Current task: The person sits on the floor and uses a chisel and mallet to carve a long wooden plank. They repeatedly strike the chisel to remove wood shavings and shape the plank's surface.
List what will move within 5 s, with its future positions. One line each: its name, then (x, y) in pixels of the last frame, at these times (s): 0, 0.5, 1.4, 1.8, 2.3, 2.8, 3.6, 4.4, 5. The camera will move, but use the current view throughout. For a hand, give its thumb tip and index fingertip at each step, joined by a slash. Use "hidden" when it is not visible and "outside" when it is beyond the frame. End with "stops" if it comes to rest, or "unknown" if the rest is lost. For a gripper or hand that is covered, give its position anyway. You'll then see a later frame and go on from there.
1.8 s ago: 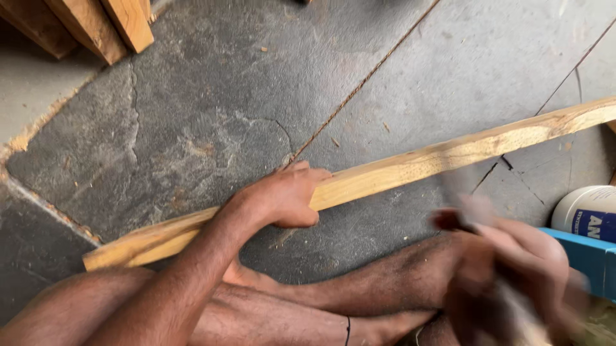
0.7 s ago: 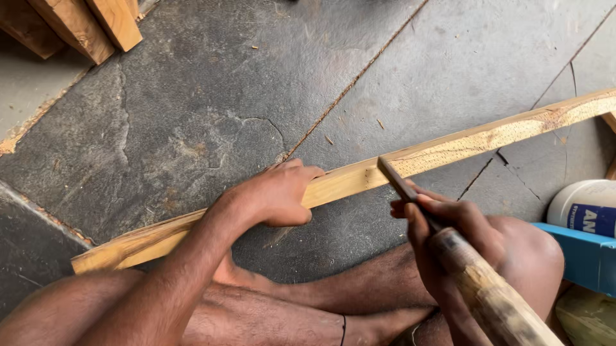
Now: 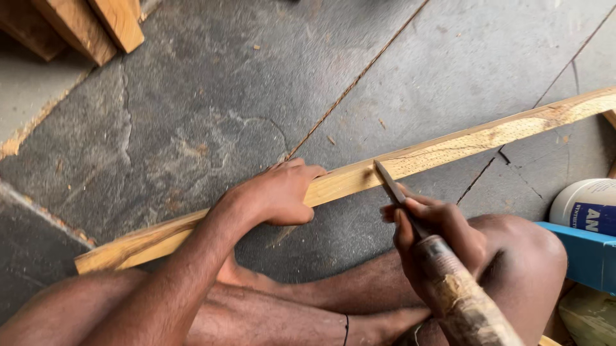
wooden-handled chisel: (435, 255) (438, 260) (449, 260) (447, 258) (455, 253) (506, 291) (495, 261) (481, 269) (453, 264)
right hand: (407, 214)/(422, 214) (403, 212)/(415, 212) (431, 221)/(441, 223) (440, 224)/(449, 225) (428, 218)/(437, 217) (449, 211)/(463, 209) (455, 219)/(469, 211) (463, 237)/(472, 226) (449, 223)/(458, 218)

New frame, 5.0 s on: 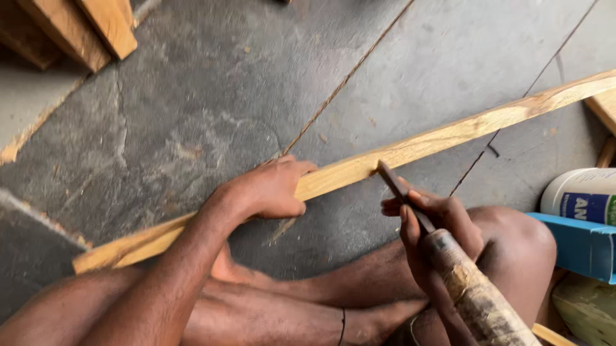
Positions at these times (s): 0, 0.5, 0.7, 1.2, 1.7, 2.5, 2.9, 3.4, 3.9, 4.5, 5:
wooden-handled chisel: (443, 248) (447, 244) (505, 283) (451, 236) (447, 222) (439, 249) (446, 249) (443, 242) (461, 244) (430, 245) (468, 245)
left hand: (296, 206)/(318, 171) (294, 208)/(315, 168) (296, 208)/(316, 169) (296, 207)/(317, 168) (294, 205)/(314, 166) (295, 206)/(316, 167) (295, 207)/(314, 168) (292, 207)/(312, 170) (290, 207)/(310, 168) (291, 205)/(313, 166) (260, 209)/(271, 186)
right hand: (437, 208)/(447, 203) (415, 203)/(420, 199) (463, 222)/(473, 215) (434, 174)/(445, 172) (412, 194)/(418, 190) (415, 197)/(422, 188) (420, 203)/(426, 196) (408, 205)/(414, 195) (427, 197)/(434, 191) (404, 202)/(411, 198) (432, 226)/(457, 209)

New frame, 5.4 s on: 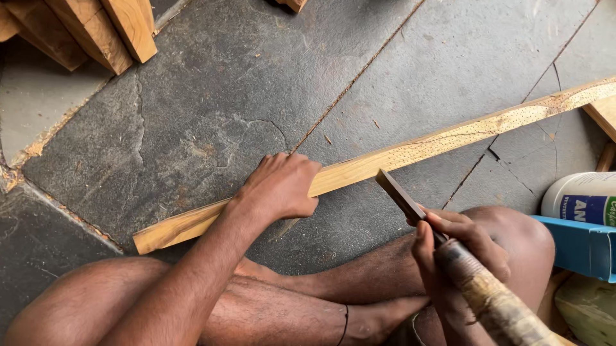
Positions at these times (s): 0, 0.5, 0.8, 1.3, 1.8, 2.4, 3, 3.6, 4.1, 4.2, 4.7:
wooden-handled chisel: (454, 258) (466, 257) (439, 246) (443, 240) (471, 257) (417, 230) (402, 225) (467, 250) (445, 248) (444, 247) (436, 234)
left hand: (301, 201)/(303, 188) (301, 205)/(318, 183) (301, 203)/(321, 184) (302, 201)/(321, 180) (299, 197)/(311, 186) (301, 197)/(318, 183) (299, 195)/(317, 184) (326, 190)/(363, 152) (337, 199)/(360, 156) (337, 199)/(358, 154) (325, 199)/(340, 161)
right hand: (429, 224)/(438, 220) (427, 213)/(444, 200) (404, 225)/(413, 224) (418, 214)/(426, 210) (420, 209)/(430, 203) (415, 194)/(415, 184) (385, 198)/(394, 189) (445, 197)/(450, 217) (416, 212)/(427, 207) (416, 213)/(426, 209) (404, 198)/(413, 200)

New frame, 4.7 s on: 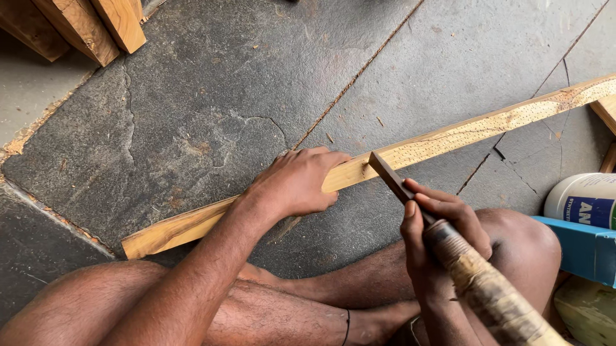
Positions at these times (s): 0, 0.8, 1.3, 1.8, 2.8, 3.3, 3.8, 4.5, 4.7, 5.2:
wooden-handled chisel: (446, 240) (442, 245) (440, 247) (448, 250) (479, 267) (444, 253) (458, 244) (438, 242) (492, 276) (454, 244)
left hand: (326, 198)/(342, 159) (312, 191)/(334, 167) (310, 189)/(338, 161) (308, 187)/(335, 162) (311, 185)/(336, 167) (306, 189)/(333, 168) (309, 187)/(336, 164) (311, 185)/(339, 160) (311, 190)/(335, 168) (308, 188)/(336, 159)
right hand: (412, 201)/(422, 203) (437, 210)/(453, 210) (405, 183)/(419, 189) (419, 227)/(428, 226) (455, 209)/(464, 211) (415, 205)/(426, 208) (436, 206)/(448, 210) (417, 198)/(427, 200) (415, 195)/(423, 197) (406, 196)/(413, 201)

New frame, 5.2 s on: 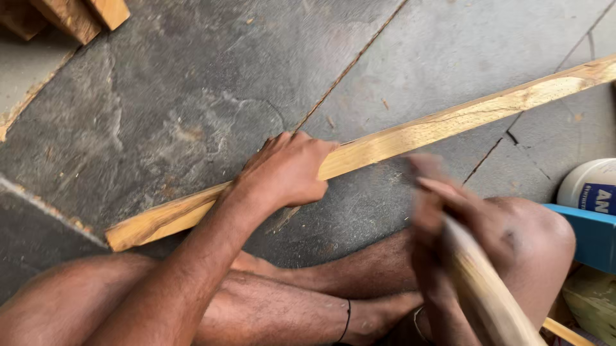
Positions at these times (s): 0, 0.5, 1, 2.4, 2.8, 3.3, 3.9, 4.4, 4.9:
wooden-handled chisel: (458, 240) (447, 232) (466, 238) (450, 246) (453, 243) (452, 238) (499, 270) (452, 235) (448, 225)
right hand: (407, 188)/(414, 194) (415, 180)/(423, 189) (410, 186)/(414, 195) (414, 199)/(421, 192) (418, 202)/(425, 208) (430, 201)/(436, 207) (421, 181)/(429, 193) (423, 187)/(426, 198) (417, 182)/(427, 187)

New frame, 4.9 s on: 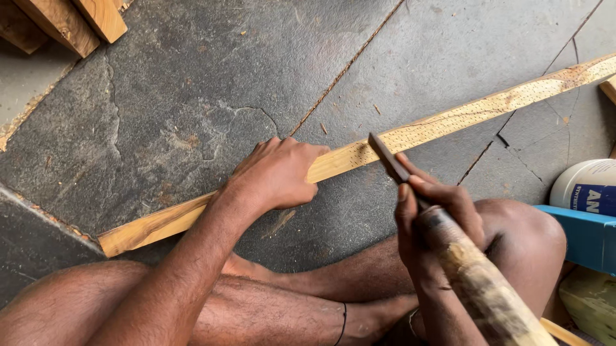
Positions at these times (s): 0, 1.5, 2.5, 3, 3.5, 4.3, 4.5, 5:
long wooden plank: (389, 142) (398, 169) (370, 178) (370, 178) (372, 174) (369, 176) (368, 178) (372, 169)
wooden-handled chisel: (440, 229) (501, 275) (413, 286) (424, 274) (410, 271) (436, 252) (402, 285) (426, 275)
left hand: (296, 182)/(328, 150) (305, 244)/(314, 208) (251, 188)/(238, 147) (271, 219)/(258, 182) (274, 268)/(274, 236) (270, 265)/(270, 235) (271, 267)/(268, 236) (273, 264)/(274, 233)
right hand: (410, 187)/(419, 191) (468, 240)/(490, 223) (376, 249)/(388, 252) (388, 237)/(396, 236) (370, 226)/(374, 211) (379, 231)/(385, 230) (377, 230)/(383, 228) (382, 236)/(387, 232)

